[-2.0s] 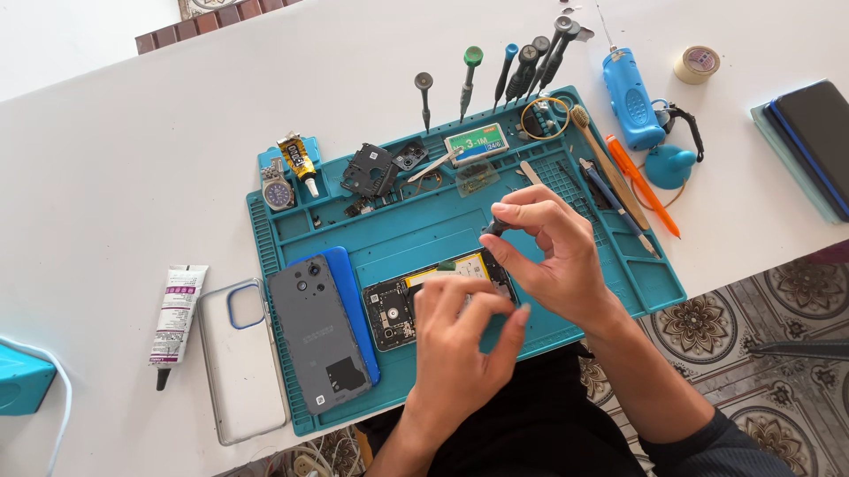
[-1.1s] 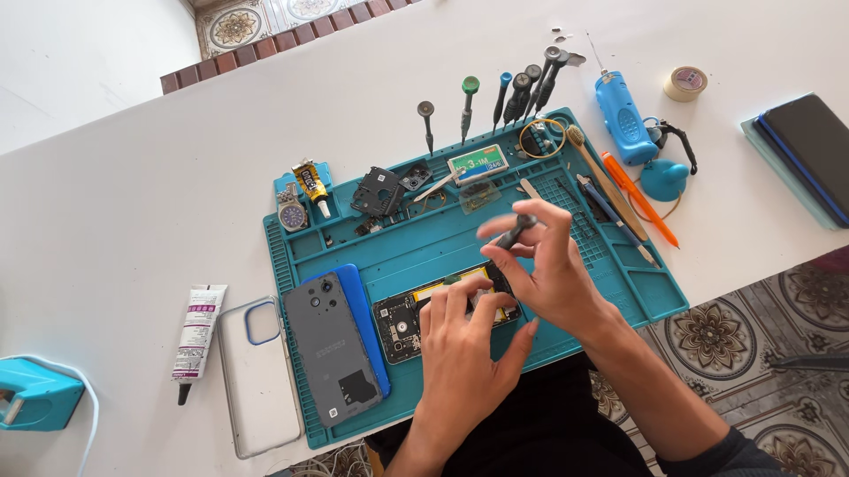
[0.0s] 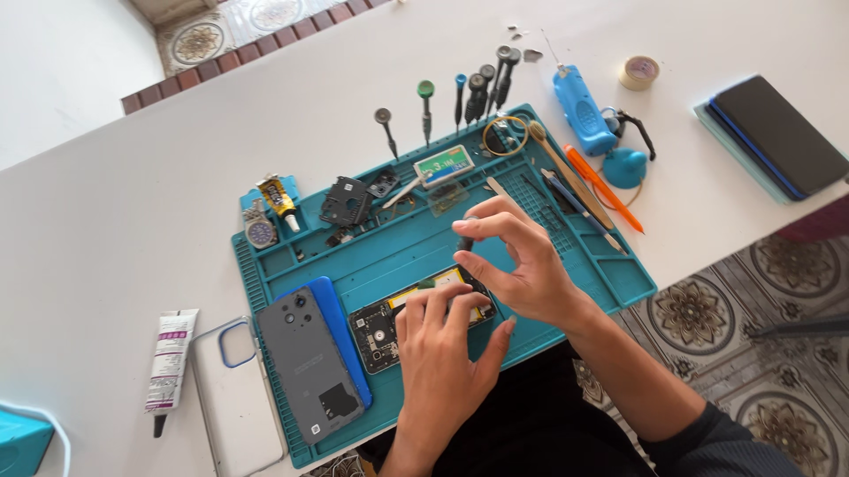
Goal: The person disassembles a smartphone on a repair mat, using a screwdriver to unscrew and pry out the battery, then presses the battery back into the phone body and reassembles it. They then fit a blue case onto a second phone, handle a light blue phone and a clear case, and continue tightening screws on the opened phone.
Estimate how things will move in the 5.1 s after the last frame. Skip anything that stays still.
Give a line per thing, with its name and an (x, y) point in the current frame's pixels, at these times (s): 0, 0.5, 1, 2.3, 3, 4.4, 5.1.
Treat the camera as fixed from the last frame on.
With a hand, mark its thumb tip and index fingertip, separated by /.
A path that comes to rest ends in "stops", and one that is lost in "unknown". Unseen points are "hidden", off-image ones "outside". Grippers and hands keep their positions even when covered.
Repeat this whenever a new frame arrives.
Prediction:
dark-handled precision screwdriver: (464, 246) (463, 258) (464, 248) (473, 239) (483, 264) (481, 246) (473, 260)
left hand: (510, 326)/(486, 303) (510, 325)/(482, 302) (510, 325)/(485, 301) (511, 326)/(486, 302) (468, 303)/(454, 289) (490, 347)/(481, 339) (497, 351)/(482, 341)
right hand: (460, 260)/(459, 232) (454, 276)/(452, 248) (463, 259)/(455, 230) (462, 251)/(479, 217) (484, 266)/(512, 221) (466, 251)/(488, 226) (458, 274)/(468, 247)

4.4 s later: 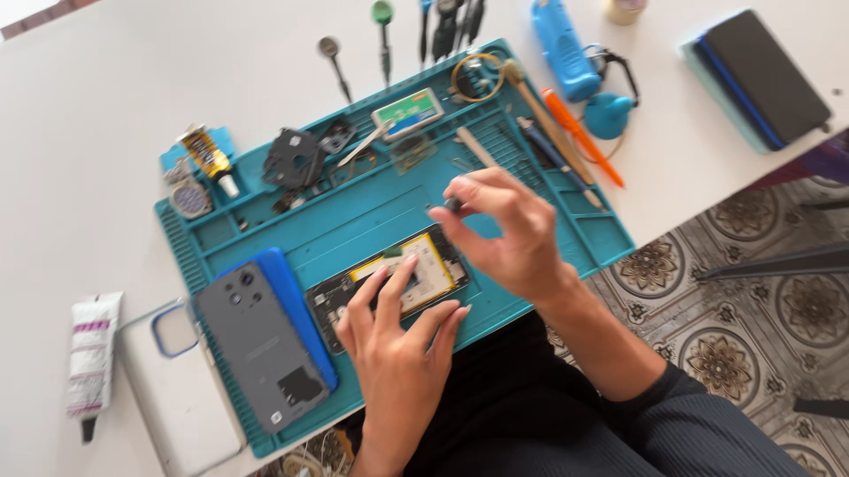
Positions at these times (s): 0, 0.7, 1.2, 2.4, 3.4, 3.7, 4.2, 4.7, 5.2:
dark-handled precision screwdriver: (451, 208) (443, 225) (444, 220) (448, 206) (446, 218) (445, 217) (464, 224) (450, 205) (448, 204)
left hand: (462, 315)/(452, 307) (468, 319)/(452, 309) (473, 321)/(459, 304) (479, 326)/(453, 316) (478, 322)/(446, 299) (466, 308)/(422, 278) (471, 297)/(416, 256) stops
right hand: (434, 214)/(459, 186) (426, 240)/(438, 210) (432, 240)/(446, 208) (455, 224)/(461, 190) (446, 237)/(453, 198) (443, 236)/(454, 196) (444, 233)/(450, 207) (445, 211)/(459, 177) (440, 222)/(454, 185)

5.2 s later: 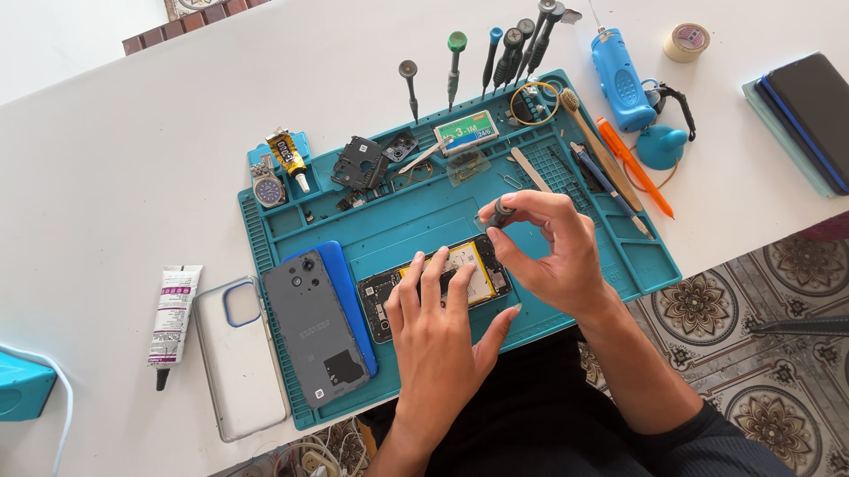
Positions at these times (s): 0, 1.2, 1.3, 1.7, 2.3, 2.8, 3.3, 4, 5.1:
dark-handled precision screwdriver: (499, 216) (507, 209) (509, 210) (503, 213) (503, 219) (511, 214) (496, 224) (510, 233) (502, 226)
right hand: (489, 232)/(506, 198) (501, 221)/(526, 181) (502, 222)/(528, 181) (496, 227)/(519, 189) (482, 230)/(515, 205) (498, 224)/(524, 194) (488, 242)/(502, 206) (497, 251)/(516, 225) (513, 227)/(519, 209)

